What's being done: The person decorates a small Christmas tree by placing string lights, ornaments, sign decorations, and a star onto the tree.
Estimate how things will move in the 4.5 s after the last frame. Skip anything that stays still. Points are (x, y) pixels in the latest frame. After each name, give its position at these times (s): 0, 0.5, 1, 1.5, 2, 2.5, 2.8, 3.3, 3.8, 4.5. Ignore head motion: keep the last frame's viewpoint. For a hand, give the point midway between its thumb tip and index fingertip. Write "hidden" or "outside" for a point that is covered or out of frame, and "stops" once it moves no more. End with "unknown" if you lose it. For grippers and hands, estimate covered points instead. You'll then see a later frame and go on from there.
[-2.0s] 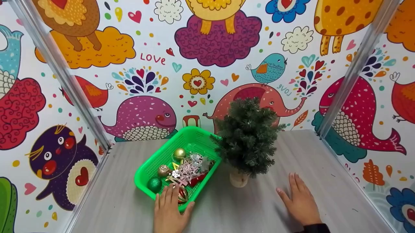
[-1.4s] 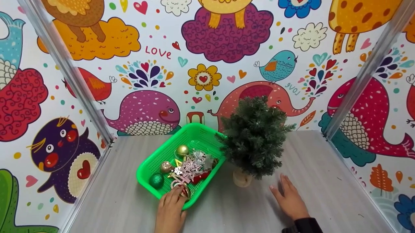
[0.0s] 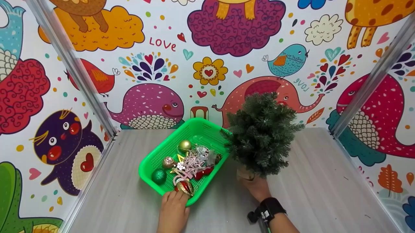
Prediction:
green plastic basket: (185, 161) (181, 164) (179, 168) (176, 173) (175, 179) (173, 185) stops
small Christmas tree: (260, 137) (260, 139) (263, 146) (264, 151) (266, 156) (267, 159) stops
clear string lights: (206, 155) (202, 158) (198, 159) (195, 162) (192, 165) (189, 169) stops
left hand: (187, 205) (190, 210) (193, 216) (199, 224) unknown
right hand: (242, 177) (242, 178) (244, 184) (244, 187) (245, 193) (244, 193) stops

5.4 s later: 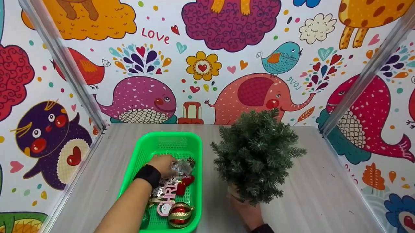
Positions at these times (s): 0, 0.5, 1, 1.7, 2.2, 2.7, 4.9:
clear string lights: (181, 167) (181, 167) (180, 168) (176, 160) (170, 145) (185, 150) (215, 225)
left hand: (178, 171) (171, 172) (171, 167) (168, 136) (167, 114) (176, 111) outside
right hand: (244, 189) (234, 189) (233, 189) (233, 189) (233, 190) (244, 213) unknown

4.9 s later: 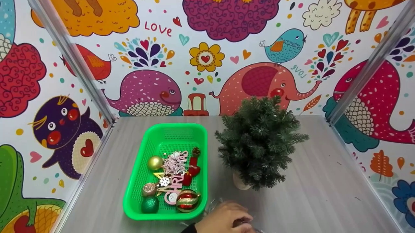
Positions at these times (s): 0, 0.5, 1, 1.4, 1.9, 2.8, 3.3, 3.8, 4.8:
clear string lights: (219, 208) (237, 216) (251, 224) (228, 201) (233, 187) (266, 208) (269, 211) (291, 218) (267, 197)
left hand: (250, 225) (244, 213) (237, 217) (173, 193) (131, 176) (169, 203) (201, 217) (235, 221) (218, 149)

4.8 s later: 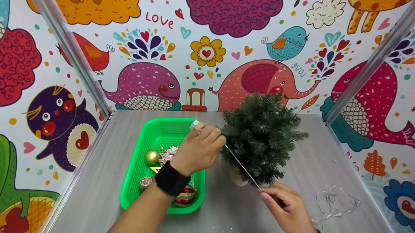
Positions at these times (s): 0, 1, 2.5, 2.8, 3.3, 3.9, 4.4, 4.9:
clear string lights: (266, 193) (281, 166) (290, 166) (288, 169) (293, 170) (297, 178) (294, 184) (301, 184)
left hand: (218, 145) (227, 153) (234, 167) (278, 200) (300, 171) (286, 176) (279, 177) (276, 177)
right hand: (261, 198) (288, 169) (296, 161) (293, 164) (292, 171) (298, 184) (300, 192) (324, 188)

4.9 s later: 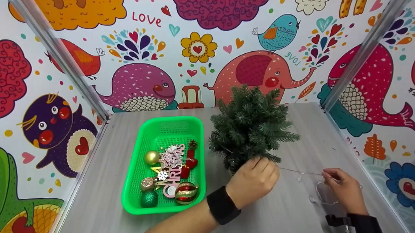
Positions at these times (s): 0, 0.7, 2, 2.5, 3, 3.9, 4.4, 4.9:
clear string lights: (300, 173) (310, 181) (290, 130) (281, 145) (269, 128) (265, 127) (275, 123) (273, 123)
left hand: (273, 169) (269, 170) (286, 186) (191, 63) (227, 85) (236, 98) (226, 101) (224, 103)
right hand: (324, 176) (345, 171) (300, 105) (288, 94) (263, 90) (267, 103) (283, 111) (286, 120)

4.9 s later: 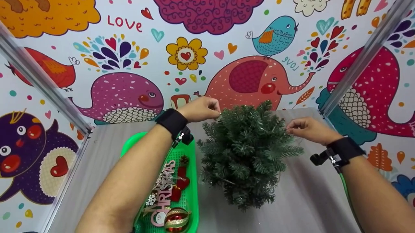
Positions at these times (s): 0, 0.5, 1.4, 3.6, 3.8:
clear string lights: (272, 139) (278, 138) (273, 138) (249, 130) (248, 124)
left hand: (217, 118) (214, 119) (223, 112) (218, 106) (214, 106)
right hand: (286, 134) (296, 123) (292, 126) (254, 104) (266, 105)

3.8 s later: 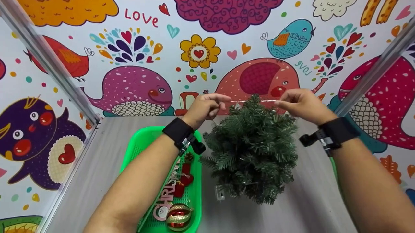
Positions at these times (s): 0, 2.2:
clear string lights: (257, 126) (227, 199)
left hand: (224, 105) (190, 129)

